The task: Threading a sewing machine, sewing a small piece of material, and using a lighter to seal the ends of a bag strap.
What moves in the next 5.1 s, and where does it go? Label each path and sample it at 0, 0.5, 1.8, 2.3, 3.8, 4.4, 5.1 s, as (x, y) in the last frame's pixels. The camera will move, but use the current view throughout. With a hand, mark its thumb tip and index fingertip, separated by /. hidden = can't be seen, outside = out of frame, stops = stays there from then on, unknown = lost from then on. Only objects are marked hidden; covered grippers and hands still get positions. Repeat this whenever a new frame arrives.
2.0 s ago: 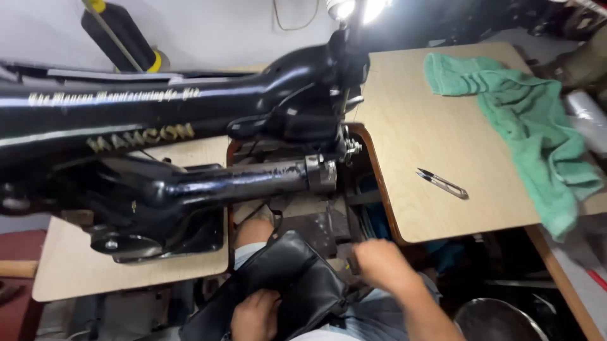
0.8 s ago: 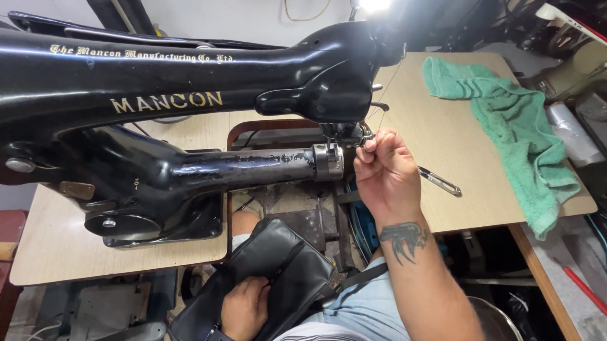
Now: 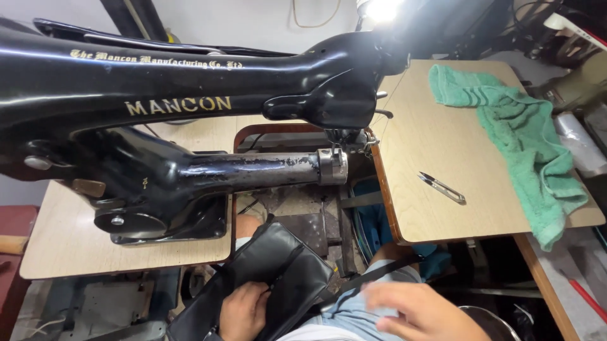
black leather bag with buckle strap: (266, 282) (265, 277) (278, 287) (278, 289) (274, 274) stops
left hand: (266, 293)/(267, 289) (267, 292)/(268, 288) (345, 194)/(349, 196) (335, 173)/(332, 165) (337, 165)/(334, 169) stops
right hand: (373, 321)/(367, 313) (355, 151)/(358, 161) (362, 192)/(360, 173) (345, 164)/(348, 159) (350, 155)/(350, 145) (420, 139)/(413, 141) (373, 150)/(365, 151)

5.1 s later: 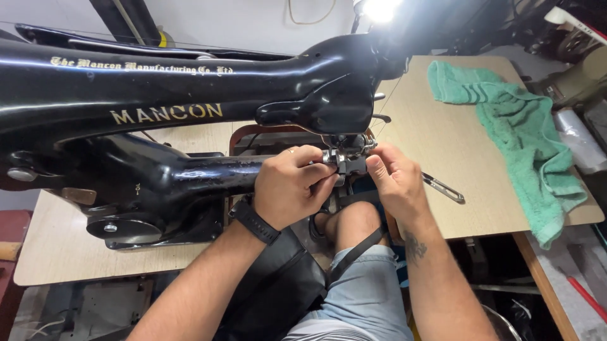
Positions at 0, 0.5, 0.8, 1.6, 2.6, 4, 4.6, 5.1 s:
black leather bag with buckle strap: (275, 282) (279, 286) (279, 291) (277, 293) (274, 289) (270, 286) (295, 303) (296, 247)
left hand: (332, 174)/(328, 178) (334, 172)/(327, 178) (335, 171)/(328, 179) (332, 168)/(327, 174) (317, 157)/(324, 159) (319, 156)/(325, 155) (325, 197)/(329, 181) (328, 143)/(305, 158)
right hand: (371, 154)/(363, 155) (356, 157)/(351, 156) (356, 158)/(352, 158) (356, 158)/(352, 159) (352, 153)/(347, 153) (350, 149)/(348, 151) (343, 192)/(328, 190) (315, 205)/(323, 197)

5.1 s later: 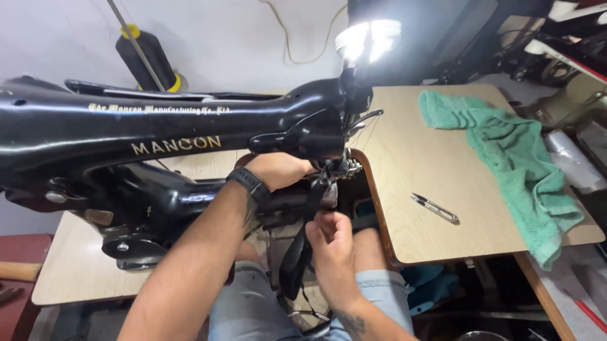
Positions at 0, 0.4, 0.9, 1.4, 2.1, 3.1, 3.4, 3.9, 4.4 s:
black leather bag with buckle strap: (295, 265) (301, 264) (329, 266) (325, 252) (324, 258) stops
left hand: (322, 167)/(304, 181) (321, 171)/(310, 180) (319, 180)/(307, 176) (317, 193)/(322, 178) (319, 194)/(321, 179) (321, 197)/(329, 197) (321, 196)/(327, 197) stops
right hand: (312, 224)/(320, 217) (341, 217)/(334, 212) (350, 188)/(344, 178) (362, 169)/(356, 157) (366, 164)/(350, 166) (337, 193)/(337, 196) stops

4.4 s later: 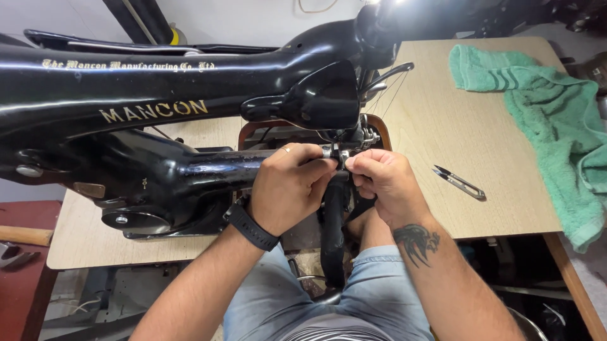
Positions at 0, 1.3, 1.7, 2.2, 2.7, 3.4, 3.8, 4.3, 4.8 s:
black leather bag with buckle strap: (333, 237) (329, 240) (328, 238) (326, 235) (327, 236) (325, 236) (325, 235) (315, 200) (294, 224)
left hand: (330, 165)/(331, 172) (326, 163)/(322, 169) (325, 157)/(323, 159) (320, 152)/(328, 142) (322, 151)/(332, 140) (322, 150)/(334, 139) (332, 138)/(324, 130) (363, 209)/(364, 193) (353, 220)/(359, 221)
right hand: (349, 168)/(350, 170) (351, 155)/(354, 163) (354, 153)/(355, 159) (353, 152)/(354, 157) (351, 151)/(353, 154) (350, 149)/(352, 144) (349, 145)/(353, 142) (375, 196)/(369, 211) (392, 213)/(388, 205)

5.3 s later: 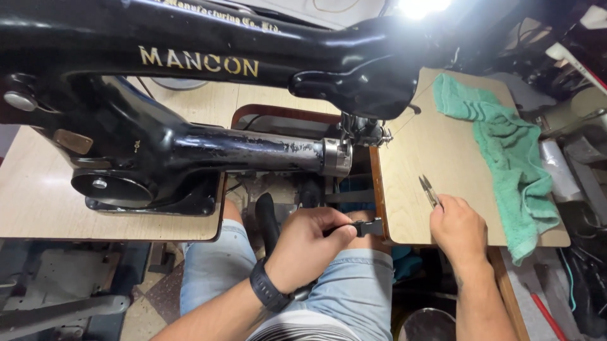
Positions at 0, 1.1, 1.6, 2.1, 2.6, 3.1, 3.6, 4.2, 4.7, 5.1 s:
black leather bag with buckle strap: (268, 224) (287, 209) (287, 217) (261, 228) (256, 233) (250, 219) (279, 254) (283, 245) stops
left hand: (350, 228)/(354, 239) (343, 223)/(354, 216) (346, 223)/(350, 229) (350, 221)/(354, 232) (344, 212)/(350, 209) (339, 198)/(346, 198) (329, 176)/(333, 168) (331, 162)/(333, 162) (330, 154)/(328, 153) (333, 163)/(331, 160)
right hand: (443, 211)/(437, 209) (419, 192)/(422, 180) (350, 147)/(347, 153) (353, 155)/(350, 157) (366, 150)/(364, 156) (359, 186)/(353, 174) (353, 160)/(352, 158) (360, 156)/(358, 156) stops

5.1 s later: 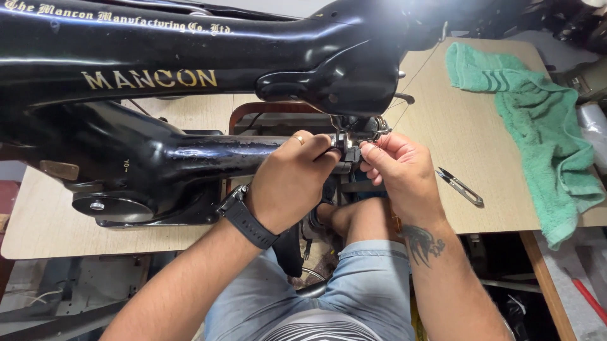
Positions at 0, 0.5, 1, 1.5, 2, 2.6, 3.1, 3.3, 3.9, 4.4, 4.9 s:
black leather bag with buckle strap: (288, 252) (289, 250) (289, 249) (287, 249) (285, 251) (285, 249) (285, 249) (284, 248) (298, 260) (316, 231) (325, 231)
left hand: (333, 161)/(331, 158) (336, 156)/(326, 160) (332, 149)/(324, 154) (335, 141)/(325, 147) (324, 144)/(324, 151) (322, 143)/(322, 152) (316, 137)/(321, 141) (327, 144)/(324, 147) (328, 160)/(330, 154) (322, 91)/(316, 91) (343, 138)/(320, 144)
right hand: (366, 147)/(365, 148) (364, 146)/(364, 150) (363, 146)/(363, 150) (363, 144)/(363, 147) (361, 141)/(363, 143) (361, 136)/(361, 138) (356, 132)/(359, 137) (357, 131)/(359, 136) (341, 186)/(335, 180) (348, 175)/(344, 174) (356, 163)/(360, 150)

